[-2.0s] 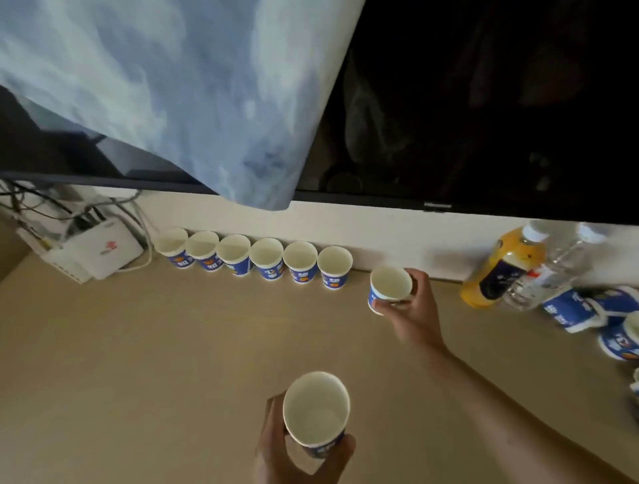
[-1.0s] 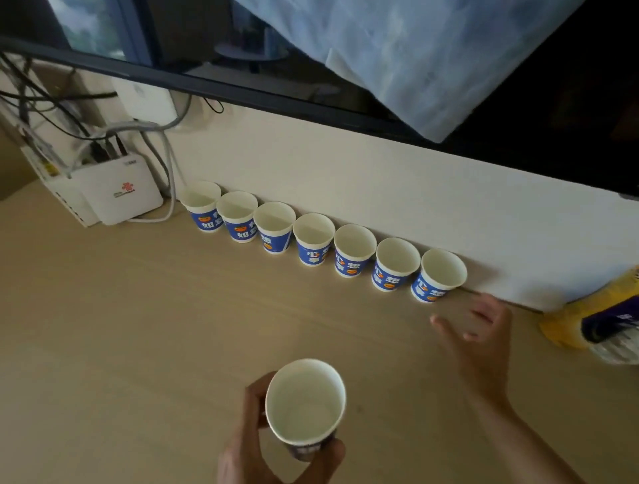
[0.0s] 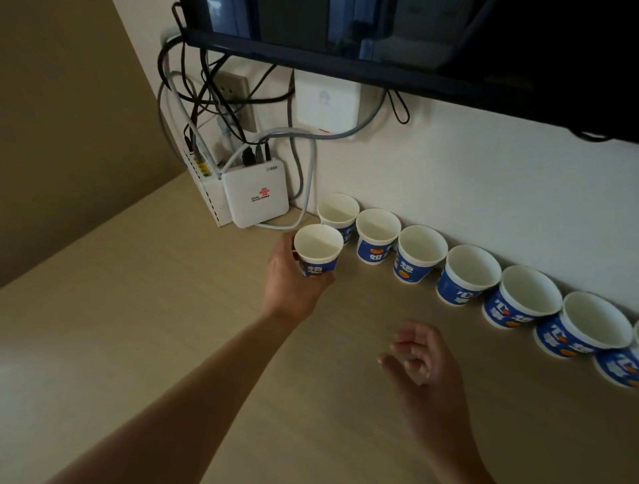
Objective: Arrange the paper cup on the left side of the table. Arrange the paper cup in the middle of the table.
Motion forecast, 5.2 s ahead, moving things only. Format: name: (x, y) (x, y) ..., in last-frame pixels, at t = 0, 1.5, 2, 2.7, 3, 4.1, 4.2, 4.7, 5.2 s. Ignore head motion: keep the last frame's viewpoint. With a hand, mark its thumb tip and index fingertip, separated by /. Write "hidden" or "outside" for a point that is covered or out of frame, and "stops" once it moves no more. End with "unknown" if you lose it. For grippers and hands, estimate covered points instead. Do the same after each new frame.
right hand: (378, 361)/(393, 331) outside unknown

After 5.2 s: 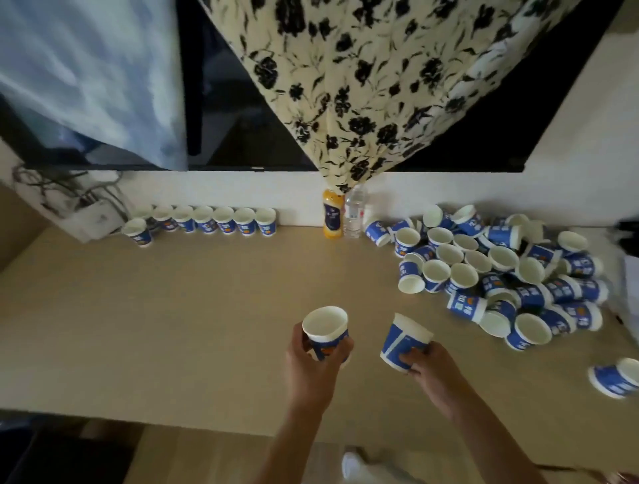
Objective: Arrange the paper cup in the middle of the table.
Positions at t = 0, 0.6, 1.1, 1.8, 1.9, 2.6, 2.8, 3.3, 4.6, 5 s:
blue and white paper cup: (326, 331) (129, 364) (103, 306) (140, 249) (146, 245) (155, 240) (157, 238) (156, 232) stops
blue and white paper cup: (405, 343) (224, 359) (180, 294) (178, 265) (178, 260) (192, 245) (193, 244) (191, 242) (179, 233) (178, 233)
left hand: (353, 344)/(329, 322) (150, 373)/(120, 358) (120, 313)/(97, 299) (150, 255)/(131, 245) (155, 250)/(136, 241) (166, 256)/(156, 254) (167, 257)/(162, 250) (166, 253)/(159, 240) (142, 266)/(136, 261) (109, 278)/(97, 260)
right hand: (397, 359)/(396, 347) (206, 383)/(229, 352) (160, 309)/(189, 296) (160, 279)/(192, 264) (161, 276)/(188, 258) (187, 258)/(195, 241) (188, 257)/(197, 242) (186, 256)/(196, 238) (178, 248)/(188, 230) (154, 279)/(185, 267)

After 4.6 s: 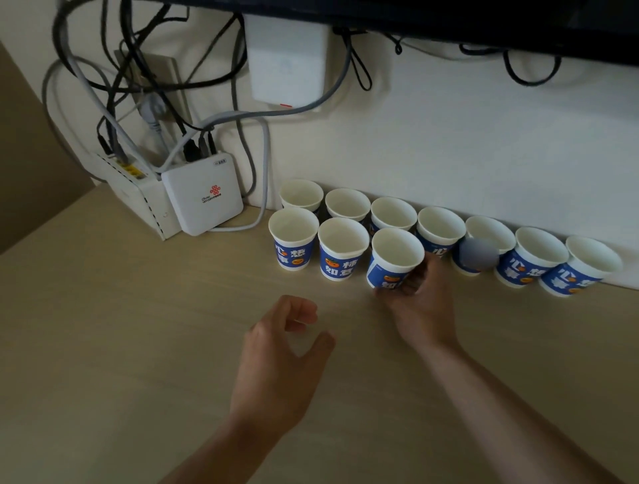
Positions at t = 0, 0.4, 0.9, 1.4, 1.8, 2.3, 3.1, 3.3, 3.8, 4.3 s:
left hand: (330, 335)/(319, 320) (382, 462)/(348, 376) unknown
right hand: (376, 289)/(403, 254) (464, 440)/(535, 399) unknown

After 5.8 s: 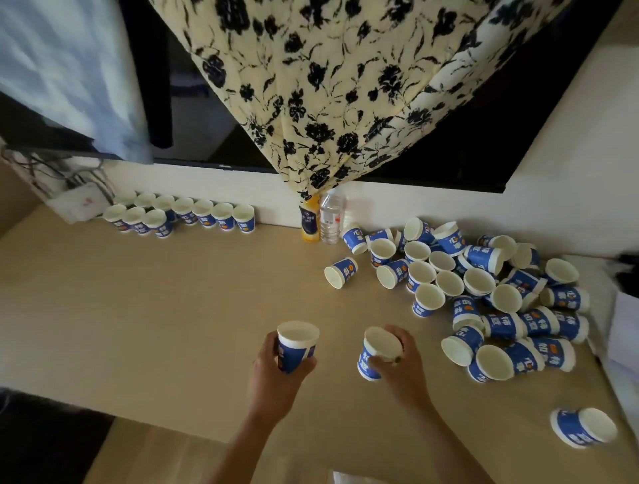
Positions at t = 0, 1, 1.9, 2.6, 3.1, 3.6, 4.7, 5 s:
blue and white paper cup: (297, 345) (84, 341) (125, 247) (128, 253) (146, 246) (185, 232) (203, 229) (203, 229)
blue and white paper cup: (378, 353) (196, 325) (174, 237) (182, 224) stops
left hand: (313, 362)/(296, 339) (100, 354)/(72, 330) (133, 255)/(119, 238) (130, 262)/(132, 245) (146, 255)/(144, 235) (155, 261)/(158, 236) (147, 270)/(172, 273) (200, 289)/(213, 265)
right hand: (372, 362)/(383, 331) (160, 344)/(186, 313) (157, 243)/(175, 228) (174, 235)/(187, 218) (145, 256)/(159, 239) (170, 239)/(186, 227) (216, 273)/(230, 253) (279, 277)/(286, 254)

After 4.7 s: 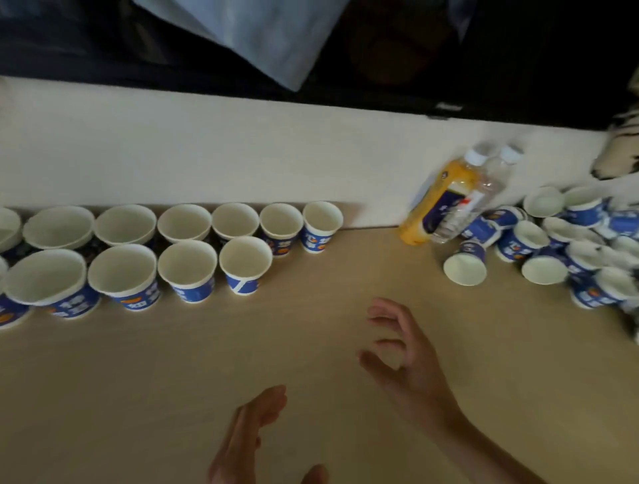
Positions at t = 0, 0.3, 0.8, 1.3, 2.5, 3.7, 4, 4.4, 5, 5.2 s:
blue and white paper cup: (466, 263) (466, 263) (459, 269) (488, 266) (483, 318) (281, 375) (279, 369) (289, 345) (346, 285) (345, 263)
blue and white paper cup: (481, 231) (481, 231) (481, 231) (481, 231) (483, 225) (305, 271) (298, 264) stops
left hand: (290, 451)/(302, 406) (450, 428)/(415, 352) (527, 365)/(488, 324) (528, 341)/(487, 300) (531, 349)/(489, 299) (322, 405)/(275, 359) (318, 399)/(273, 354) (323, 369)/(283, 329) (375, 334)/(327, 277) (363, 347)/(309, 293)
right hand: (358, 354)/(374, 305) (471, 321)/(480, 277) (477, 272)/(458, 241) (495, 294)/(502, 254) (469, 236)/(487, 216) (295, 290)/(308, 249) (290, 283)/(302, 244) (338, 323)/(334, 285) (345, 310)/(348, 265) (339, 288)/(349, 251)

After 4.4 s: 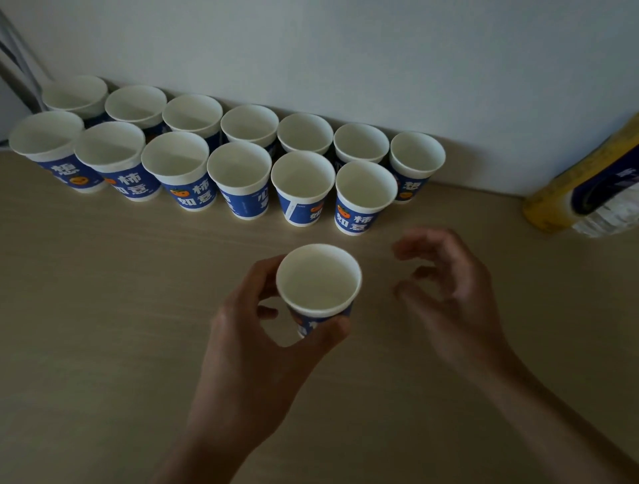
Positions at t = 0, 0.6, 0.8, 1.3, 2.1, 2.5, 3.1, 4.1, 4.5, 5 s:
blue and white paper cup: (318, 287) (423, 239) (431, 216) (421, 208) stops
left hand: (353, 332)/(317, 265) (446, 314)/(396, 215) (421, 326)/(366, 232) (404, 341)/(360, 259) unknown
right hand: (396, 288)/(404, 237) (409, 271)/(433, 212) (411, 245)/(440, 202) (401, 240)/(429, 199) outside unknown

